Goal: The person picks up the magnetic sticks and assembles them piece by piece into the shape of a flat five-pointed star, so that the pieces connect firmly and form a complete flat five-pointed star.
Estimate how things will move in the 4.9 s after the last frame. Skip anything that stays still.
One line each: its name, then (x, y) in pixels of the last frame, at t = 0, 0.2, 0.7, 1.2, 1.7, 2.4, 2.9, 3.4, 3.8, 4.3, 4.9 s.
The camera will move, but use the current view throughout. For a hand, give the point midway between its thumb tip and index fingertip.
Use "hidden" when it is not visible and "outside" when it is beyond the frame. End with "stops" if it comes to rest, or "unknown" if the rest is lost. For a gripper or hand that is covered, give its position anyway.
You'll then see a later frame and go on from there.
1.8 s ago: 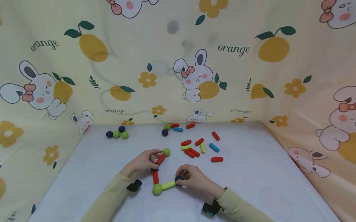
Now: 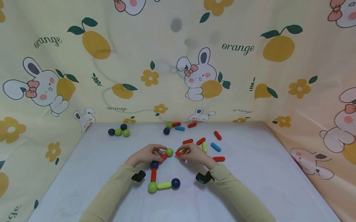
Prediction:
magnetic stick and ball assembly: (158, 173) (158, 173) (158, 173) (160, 172) (160, 172) (167, 175) (171, 172) (172, 171) (172, 173) stops
red magnetic stick: (180, 154) (179, 154) (177, 154) (178, 156) (178, 155) (162, 152) (154, 161) stops
left hand: (169, 154) (169, 154) (169, 153) (176, 150) (175, 150) (161, 153) (157, 165) (158, 164) (158, 163) (157, 159) (149, 150)
right hand: (182, 154) (181, 153) (180, 153) (184, 151) (176, 176) (184, 162) (182, 151) (182, 146) (170, 154) (160, 164) (158, 166)

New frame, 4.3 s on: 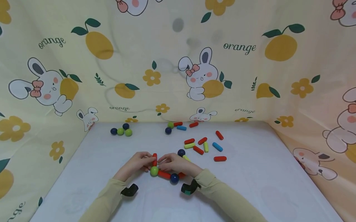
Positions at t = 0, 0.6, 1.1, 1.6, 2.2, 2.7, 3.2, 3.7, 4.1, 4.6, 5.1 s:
red magnetic stick: (155, 160) (155, 160) (155, 160) (155, 160) (155, 160) (155, 160) (155, 161) (155, 162) (156, 161) (160, 157) (165, 155)
green magnetic ball: (128, 133) (128, 133) (129, 133) (129, 133) (132, 137) (141, 142) (155, 150) (156, 152) (157, 153) (164, 150) (171, 150)
left hand: (158, 159) (151, 150) (138, 124) (133, 122) (137, 129) (147, 140) (160, 147) (160, 151) (162, 156) (167, 153) (172, 151)
right hand: (162, 164) (160, 165) (160, 166) (160, 165) (160, 165) (160, 165) (160, 165) (172, 149) (181, 150) (189, 157) (195, 164)

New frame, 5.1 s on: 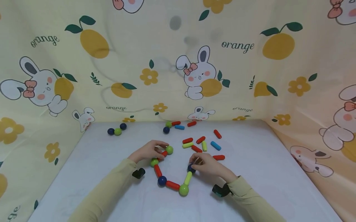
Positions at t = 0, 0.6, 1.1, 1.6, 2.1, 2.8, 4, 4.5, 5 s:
red magnetic stick: (196, 149) (196, 149) (189, 149) (180, 153) (179, 154) (179, 154) (181, 156) (179, 156) (178, 155)
left hand: (170, 151) (171, 150) (172, 150) (172, 149) (175, 149) (176, 149) (165, 153) (166, 163) (163, 160)
right hand: (194, 163) (200, 150) (193, 150) (184, 154) (183, 155) (192, 167) (192, 158) (190, 159) (186, 158)

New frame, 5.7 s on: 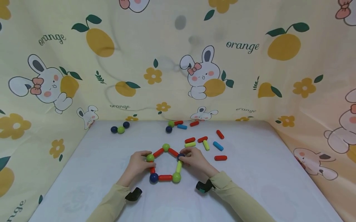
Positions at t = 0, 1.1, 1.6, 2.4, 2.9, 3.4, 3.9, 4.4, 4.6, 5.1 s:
magnetic stick and ball assembly: (166, 163) (161, 154) stops
red magnetic stick: (159, 153) (149, 143) stops
green magnetic ball: (166, 147) (157, 138) stops
red magnetic stick: (174, 152) (163, 143) stops
yellow-green magnetic stick: (190, 145) (190, 144) (188, 145) (182, 151) (178, 151) stops
red magnetic stick: (221, 158) (221, 158) (221, 158) (221, 158) (221, 158) (220, 158) (206, 158) (182, 162) stops
left hand: (158, 157) (152, 148) stops
right hand: (183, 155) (194, 144) (193, 146) (188, 150) (210, 152) (221, 157) (209, 158) (184, 162) stops

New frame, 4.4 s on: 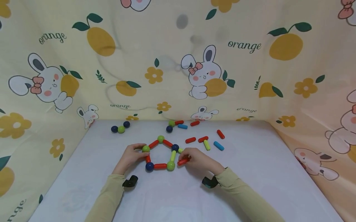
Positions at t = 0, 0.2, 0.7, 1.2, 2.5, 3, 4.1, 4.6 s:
magnetic stick and ball assembly: (161, 154) (161, 153) (161, 154) (156, 155) stops
red magnetic stick: (183, 162) (181, 163) (180, 162) (174, 161) stops
dark blue magnetic ball: (170, 129) (170, 129) (170, 129) (170, 129) (172, 132) (187, 148) (186, 153) (184, 154)
left hand: (151, 149) (151, 149) (151, 149) (146, 150) (143, 151) (143, 151) (143, 149) (144, 147)
right hand: (185, 162) (182, 162) (183, 160) (182, 136) (174, 133) (188, 148) (187, 152) (187, 152)

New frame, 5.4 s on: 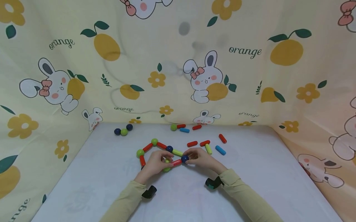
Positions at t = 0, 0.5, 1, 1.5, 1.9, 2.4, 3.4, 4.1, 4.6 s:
magnetic stick and ball assembly: (159, 156) (159, 157) (158, 156) (158, 156) (159, 156) (159, 156) (160, 157) (162, 159) (164, 161)
red magnetic stick: (147, 147) (147, 147) (147, 147) (147, 147) (147, 147) (147, 147) (148, 148) (145, 157) (151, 169)
green magnetic ball: (155, 142) (155, 142) (155, 142) (155, 142) (155, 142) (155, 142) (155, 142) (147, 149) (146, 161)
red magnetic stick: (162, 146) (162, 146) (162, 146) (162, 146) (162, 146) (162, 146) (162, 146) (157, 148) (153, 155)
yellow-green magnetic stick: (177, 153) (177, 153) (177, 154) (176, 154) (177, 154) (176, 155) (176, 155) (174, 148) (168, 144)
red magnetic stick: (176, 163) (177, 164) (177, 164) (176, 164) (176, 163) (176, 163) (175, 164) (180, 154) (176, 146)
dark blue magnetic ball: (185, 159) (186, 163) (185, 162) (184, 160) (184, 160) (184, 159) (185, 160) (184, 147) (175, 139)
left hand: (177, 160) (179, 162) (178, 162) (178, 161) (178, 161) (178, 161) (147, 144) (145, 144) (148, 158)
right hand: (188, 158) (185, 148) (180, 153) (179, 153) (180, 153) (181, 152) (190, 156) (189, 149) (182, 139)

